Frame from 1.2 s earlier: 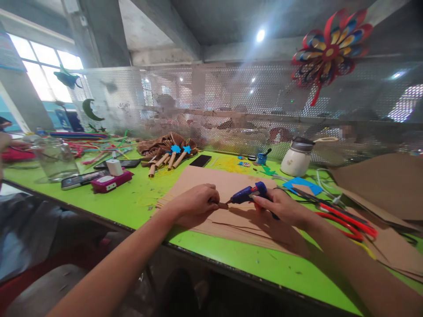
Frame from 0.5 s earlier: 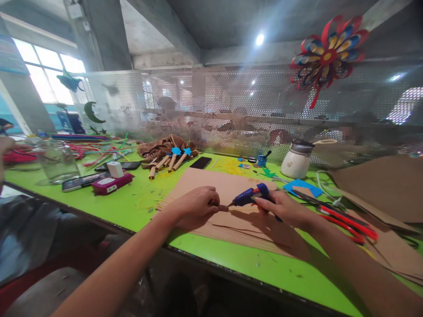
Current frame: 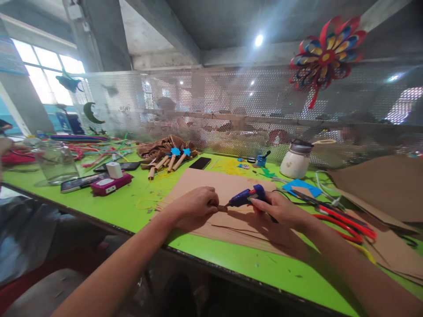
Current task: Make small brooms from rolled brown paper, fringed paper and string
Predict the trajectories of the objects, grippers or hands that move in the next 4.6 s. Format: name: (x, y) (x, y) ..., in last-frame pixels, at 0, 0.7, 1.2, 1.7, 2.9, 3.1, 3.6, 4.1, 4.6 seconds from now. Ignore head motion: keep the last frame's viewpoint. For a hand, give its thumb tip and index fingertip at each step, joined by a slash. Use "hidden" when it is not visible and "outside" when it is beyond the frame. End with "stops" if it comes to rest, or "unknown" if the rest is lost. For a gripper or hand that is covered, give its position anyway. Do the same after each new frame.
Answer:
right hand: (251, 201)/(258, 212) (252, 201)/(261, 212) (251, 201)/(260, 212) (253, 201)/(261, 212) (251, 206)/(249, 209) stops

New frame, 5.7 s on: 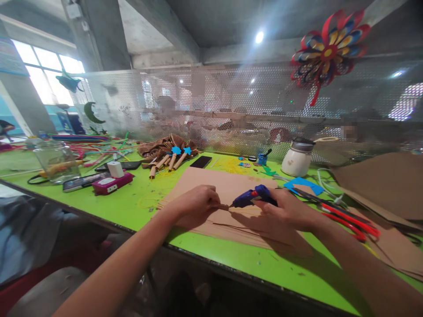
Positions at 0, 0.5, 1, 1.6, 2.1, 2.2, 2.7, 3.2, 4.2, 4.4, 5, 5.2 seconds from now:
blue hot glue gun: (252, 196) (249, 198) (247, 197) (247, 199) (250, 198) (251, 196) (255, 191) (254, 191) (256, 188) stops
folded brown paper strip with yellow string: (222, 207) (222, 207) (222, 206) (222, 206) (223, 207) (222, 207) (222, 203) (224, 200) (224, 196) (225, 196) (225, 200) (224, 202)
left hand: (221, 206)/(220, 209) (221, 205)/(221, 208) (222, 205)/(222, 208) (221, 205)/(220, 208) (221, 205)/(221, 208) (221, 205)/(221, 208) (221, 202)/(217, 204) (223, 203)/(219, 204) (221, 199)/(221, 199) (222, 199)/(223, 200) (221, 203)/(223, 204) (220, 203)/(223, 205)
right hand: (256, 202)/(255, 205) (252, 204)/(249, 205) (250, 203)/(247, 205) (251, 205)/(247, 206) (253, 204)/(249, 206) (256, 203)/(252, 204) (260, 198)/(260, 202) (259, 199)/(260, 204) (260, 194)/(264, 202) (261, 194)/(266, 204) stops

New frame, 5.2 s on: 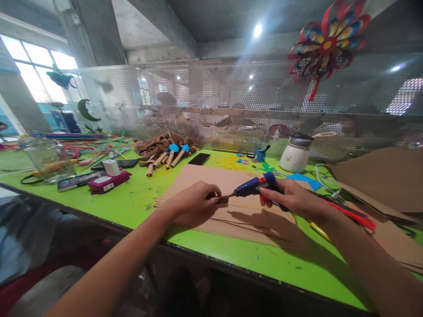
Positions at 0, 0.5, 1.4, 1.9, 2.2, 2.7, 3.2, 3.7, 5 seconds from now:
blue hot glue gun: (255, 186) (254, 187) (252, 182) (250, 183) (250, 183) (251, 183) (250, 184) (249, 187) (238, 199)
folded brown paper strip with yellow string: (222, 199) (220, 202) (217, 204) (214, 203) (211, 207) (212, 208) (210, 209) stops
left hand: (218, 200)/(221, 201) (218, 199)/(220, 204) (215, 205)/(215, 207) (209, 204)/(211, 204) (204, 207)/(208, 211) (206, 209)/(210, 212) (206, 210)/(211, 213) stops
right hand: (261, 191)/(263, 202) (259, 192)/(262, 203) (254, 187)/(254, 198) (249, 190)/(243, 187) (249, 190)/(247, 194) (250, 191)/(249, 196) (251, 191)/(248, 194) (250, 195)/(249, 198) (242, 206)/(239, 207)

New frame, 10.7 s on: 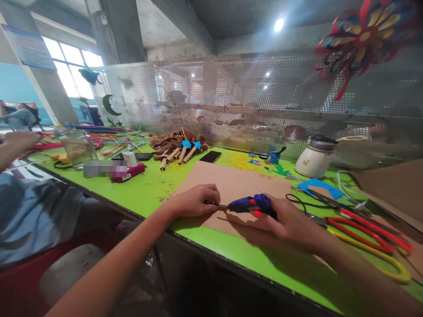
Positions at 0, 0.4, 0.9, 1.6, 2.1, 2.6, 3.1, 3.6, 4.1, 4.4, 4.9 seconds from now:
blue hot glue gun: (251, 204) (250, 204) (250, 204) (251, 203) (250, 202) (251, 201) (252, 200) (265, 187) (283, 175) (296, 173) (277, 171)
right hand: (256, 213)/(250, 212) (254, 214)/(250, 211) (254, 212)/(250, 209) (255, 212)/(250, 211) (255, 211)/(247, 208) (255, 209)/(247, 207) (258, 207)/(254, 207) (266, 194)/(267, 199) (281, 181)/(283, 182) (292, 178)/(295, 176) (279, 176)/(277, 169)

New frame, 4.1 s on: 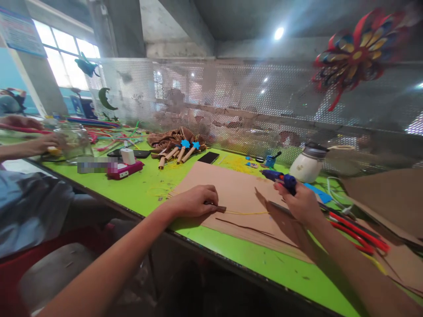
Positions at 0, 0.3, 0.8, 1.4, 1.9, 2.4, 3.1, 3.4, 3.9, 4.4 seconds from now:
blue hot glue gun: (280, 179) (292, 178) (274, 175) (271, 188) stops
long brown paper strip: (251, 227) (251, 227) (251, 227) (251, 227) (247, 225) (246, 224) (240, 213) stops
right hand: (277, 185)/(279, 186) (288, 182)/(290, 180) (275, 180)/(273, 173) (259, 206)/(258, 204) (240, 223)/(245, 230) (238, 221)/(240, 228) (237, 208)/(240, 216) (237, 208)/(240, 215) (233, 208)/(235, 213) (234, 209)/(242, 215)

